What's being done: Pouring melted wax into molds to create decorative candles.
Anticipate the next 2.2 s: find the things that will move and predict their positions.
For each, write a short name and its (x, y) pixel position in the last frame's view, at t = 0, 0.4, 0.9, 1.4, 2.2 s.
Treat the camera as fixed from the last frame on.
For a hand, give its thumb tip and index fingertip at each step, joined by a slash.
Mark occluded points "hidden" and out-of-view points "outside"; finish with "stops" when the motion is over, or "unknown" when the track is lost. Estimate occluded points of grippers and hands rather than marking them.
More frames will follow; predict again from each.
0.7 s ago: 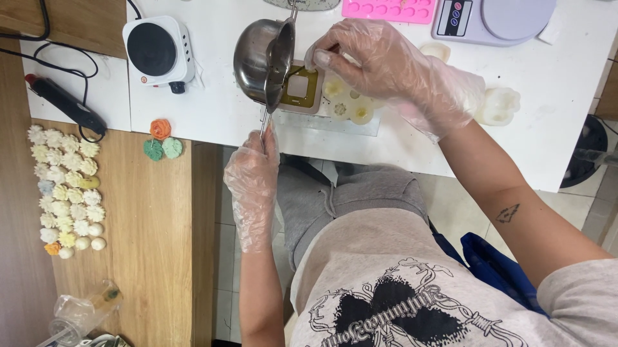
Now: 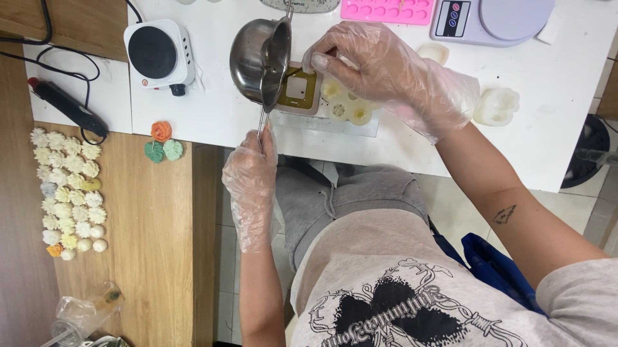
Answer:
thin metal stirring spoon: (298, 68) (292, 54) (287, 54) (297, 63) (293, 63)
right hand: (318, 61)/(318, 55) (314, 51)/(311, 46) (300, 64)/(294, 53) (319, 68)/(314, 58) (313, 68)/(312, 62)

